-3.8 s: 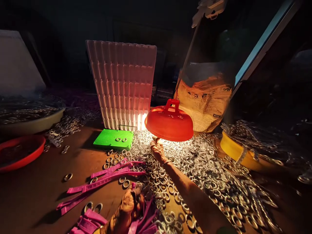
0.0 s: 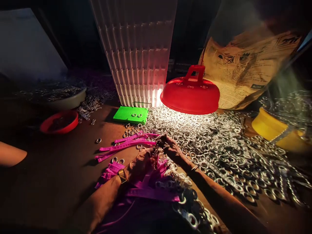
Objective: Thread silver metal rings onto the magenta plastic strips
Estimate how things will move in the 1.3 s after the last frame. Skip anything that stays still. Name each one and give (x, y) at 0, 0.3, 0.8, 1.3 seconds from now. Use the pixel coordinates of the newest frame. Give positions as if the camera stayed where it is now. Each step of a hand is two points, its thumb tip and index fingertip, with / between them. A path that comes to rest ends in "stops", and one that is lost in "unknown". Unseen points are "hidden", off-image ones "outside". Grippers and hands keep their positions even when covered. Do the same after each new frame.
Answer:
silver metal ring: (160, 143) (163, 140) (162, 145) (161, 151)

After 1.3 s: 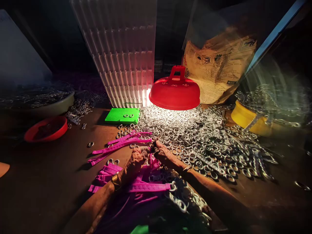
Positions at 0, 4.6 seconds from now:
magenta plastic strip: (149, 159) (108, 230)
left hand: (152, 152)/(148, 155) (163, 231)/outside
right hand: (152, 147)/(153, 148) outside/(159, 225)

